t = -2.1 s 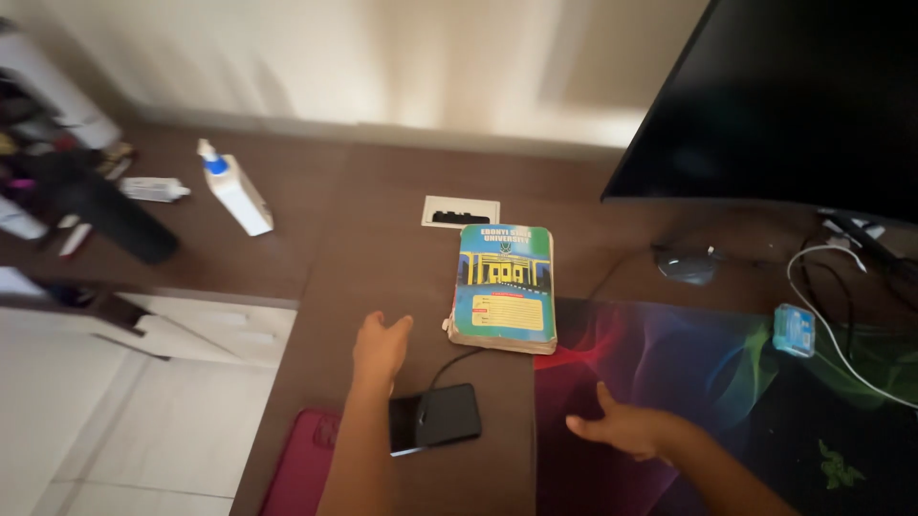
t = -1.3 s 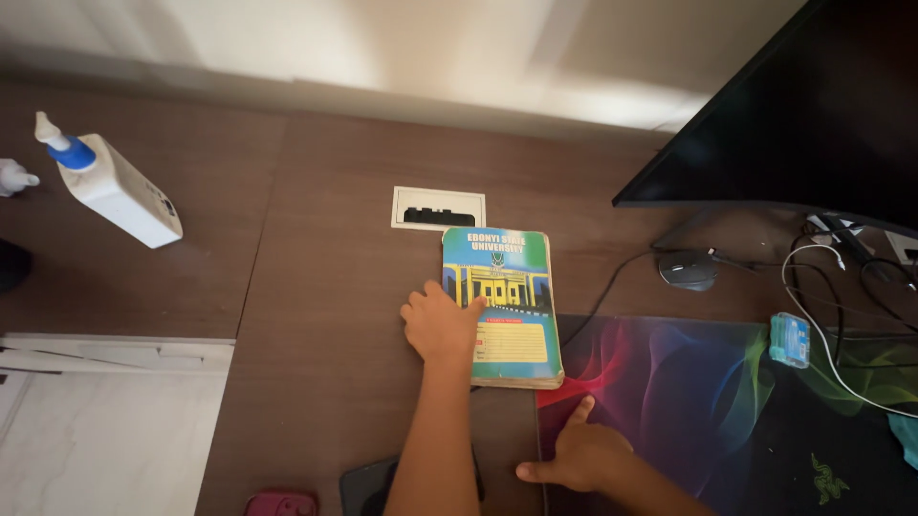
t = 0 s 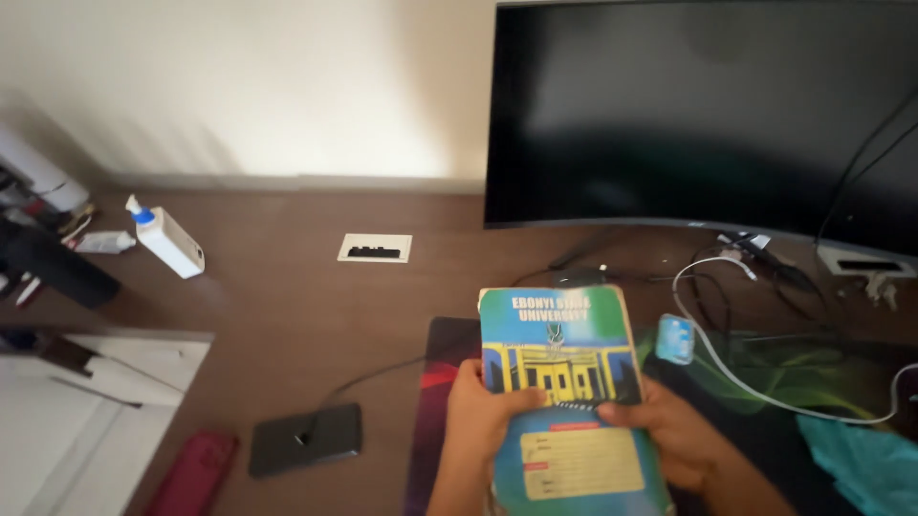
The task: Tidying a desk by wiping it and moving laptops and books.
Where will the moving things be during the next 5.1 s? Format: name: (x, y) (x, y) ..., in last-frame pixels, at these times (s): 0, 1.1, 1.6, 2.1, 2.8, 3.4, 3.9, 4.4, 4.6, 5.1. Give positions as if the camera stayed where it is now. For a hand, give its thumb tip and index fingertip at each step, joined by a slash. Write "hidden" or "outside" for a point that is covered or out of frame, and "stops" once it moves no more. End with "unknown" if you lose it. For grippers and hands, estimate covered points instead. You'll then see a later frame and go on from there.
blue and green university notebook: (565, 401) (254, 399) outside (155, 362) (329, 332) (27, 344) stops
wooden drawer with pale front: (8, 354) (8, 354) (8, 354) (8, 354) (8, 354) (8, 354) (60, 423) (69, 433) (71, 449) (72, 462)
white paper booklet: outside outside outside outside outside outside (43, 419) (71, 434) (66, 445) (114, 435)
left hand: (540, 393)/(503, 368) (254, 459)/(272, 425) outside outside outside outside outside/(24, 406) (2, 438)/(29, 415) (18, 450)/(36, 432) (39, 435)/(48, 432)
right hand: (599, 409)/(579, 380) (363, 373)/(369, 350) (86, 425)/(133, 373) unknown

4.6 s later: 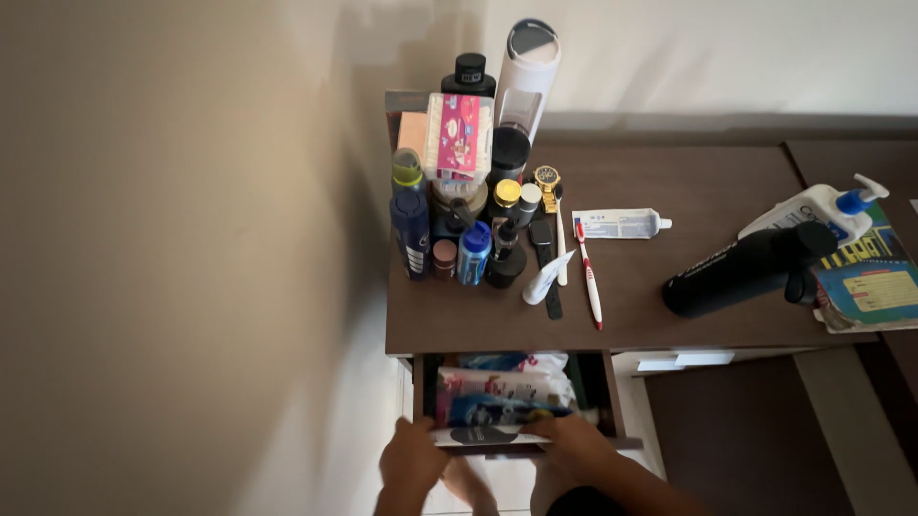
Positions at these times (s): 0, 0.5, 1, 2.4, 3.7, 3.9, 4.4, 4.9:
wooden drawer with pale front: (516, 437) (524, 450) (494, 454) (491, 393) hidden hidden hidden hidden
white paper booklet: (491, 434) (534, 411) (476, 387) hidden hidden hidden hidden hidden
small white cream tube: (545, 278) (545, 278) (545, 278) (545, 278) (507, 321) (508, 328) (544, 326) (576, 302)
cotton swab box with pink label: (458, 136) (458, 136) (458, 136) (458, 136) (458, 136) (458, 136) (430, 217) (423, 237)
left hand: (443, 454)/(433, 430) (452, 432)/(439, 426) (483, 433)/(476, 378) (417, 404)/(438, 379) (313, 339)/(306, 332) (288, 233)/(273, 219) (426, 235)/(364, 189) (432, 249)/(378, 197)
right hand: (542, 442)/(524, 427) (579, 405)/(588, 388) (525, 387)/(546, 354) (514, 391)/(498, 347) (499, 331)/(486, 317) (503, 334)/(490, 323) (546, 322)/(543, 313) (586, 298)/(583, 295)

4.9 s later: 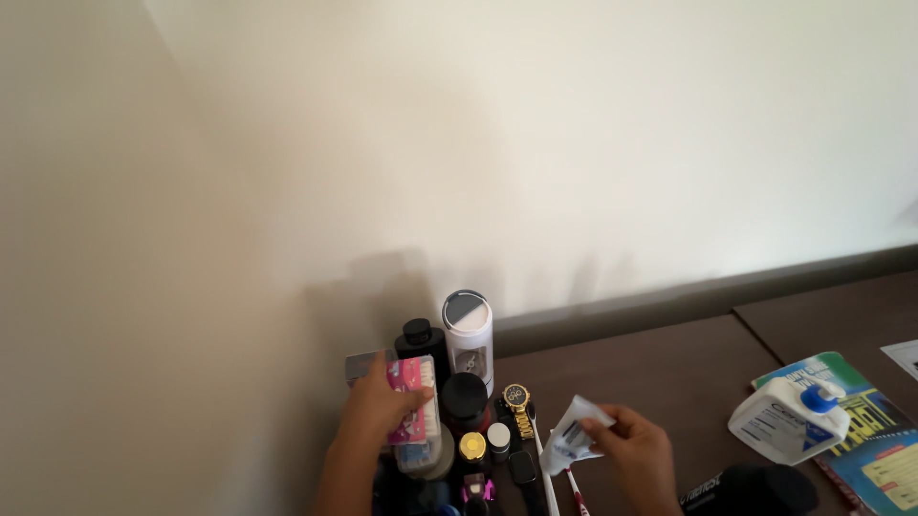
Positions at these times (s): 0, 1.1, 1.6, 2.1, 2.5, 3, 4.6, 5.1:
small white cream tube: (572, 434) (555, 360) (516, 357) (498, 374) (527, 451) (515, 439) (485, 352) (485, 352)
cotton swab box with pink label: (413, 400) (409, 339) (450, 335) (473, 315) (421, 316) (407, 326) (436, 275) (384, 271)
white toothpaste tube: (599, 438) (599, 438) (599, 438) (599, 438) (599, 438) (599, 438) (469, 361) (437, 387)
left hand: (428, 397)/(373, 352) (393, 304)/(416, 316) (427, 293)/(459, 288) (454, 283)/(479, 283) (390, 292)/(414, 283) (380, 307)/(404, 296) (405, 293)/(415, 282) (358, 305)/(389, 294)
right hand: (587, 421)/(585, 417) (572, 343)/(571, 335) (523, 314)/(529, 309) (518, 300)/(516, 296) (533, 433)/(543, 433) (520, 432)/(525, 426) (523, 410)/(514, 397) unknown

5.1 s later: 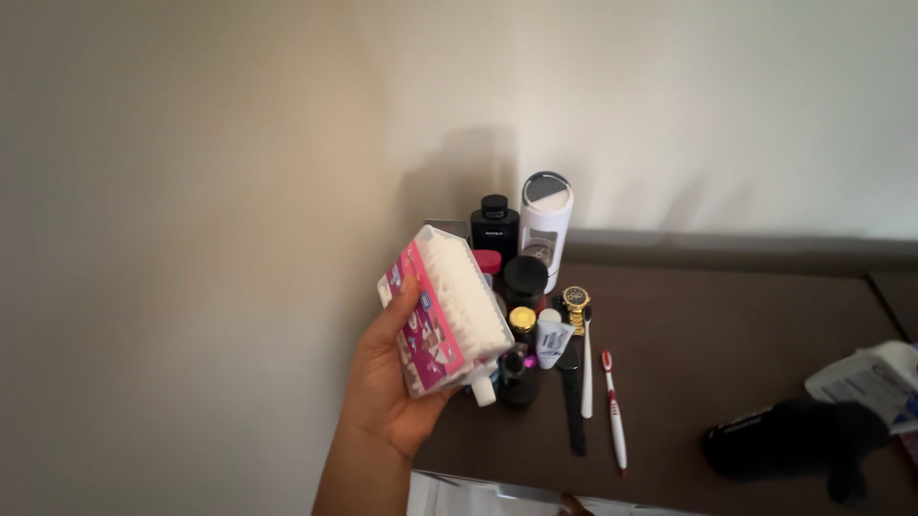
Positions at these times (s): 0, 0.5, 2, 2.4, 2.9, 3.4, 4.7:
wooden drawer with pale front: hidden outside outside (537, 489) hidden hidden hidden
cotton swab box with pink label: (445, 312) outside (344, 443) (313, 397) (394, 292) (461, 249) (356, 320)
white toothpaste tube: (482, 387) (520, 467) outside hidden hidden hidden hidden
left hand: (405, 282)/(445, 269) (470, 366)/(505, 364) (415, 340)/(436, 329) (358, 331)/(380, 325) (418, 276)/(423, 264) (450, 237)/(435, 234) (403, 316)/(405, 305)

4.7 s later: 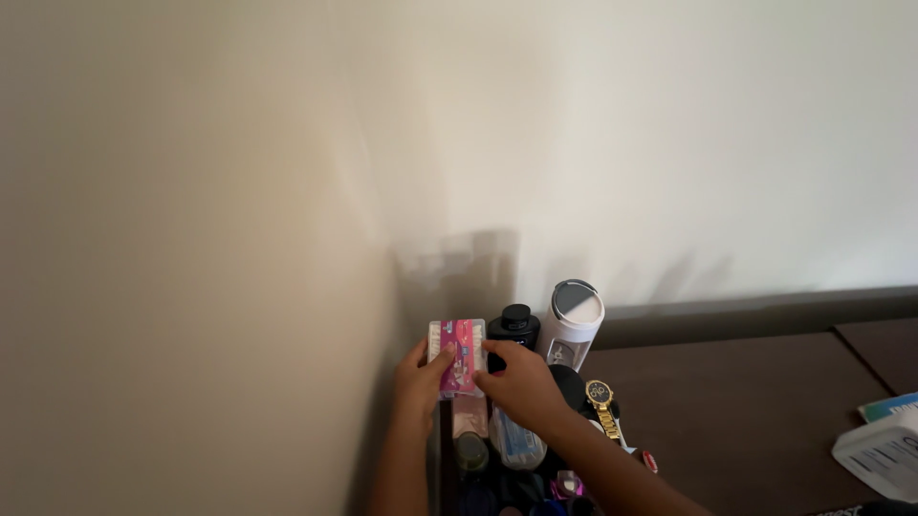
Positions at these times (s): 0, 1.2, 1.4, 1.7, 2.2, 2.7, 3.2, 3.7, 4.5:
blue and green university notebook: (892, 407) (892, 407) (892, 407) (892, 407) (892, 407) (892, 407) (892, 407) (892, 407) (866, 438)
cotton swab box with pink label: (458, 357) (529, 313) (529, 313) (529, 313) (509, 296) (514, 283) (494, 305) (459, 327) (463, 270)
white pump bottle with blue collar: (881, 459) (881, 459) (843, 410) (812, 362) (629, 231) (602, 262) (555, 302) (541, 317) (531, 273)
left hand: (451, 348)/(447, 336) (481, 236)/(457, 228) (482, 240)/(462, 232) (424, 274)/(412, 270) (481, 277)/(436, 263) (510, 310)/(477, 285) (498, 328)/(446, 304) (471, 340)/(404, 332) (628, 244)/(579, 228)
right hand: (478, 377)/(486, 345) (876, 434)/(882, 394) (827, 408)/(833, 381) (773, 344)/(766, 328) (600, 229)/(599, 215) (568, 269)/(570, 243) (543, 302)/(531, 290) (547, 345)/(534, 333) (891, 477)/(914, 492)

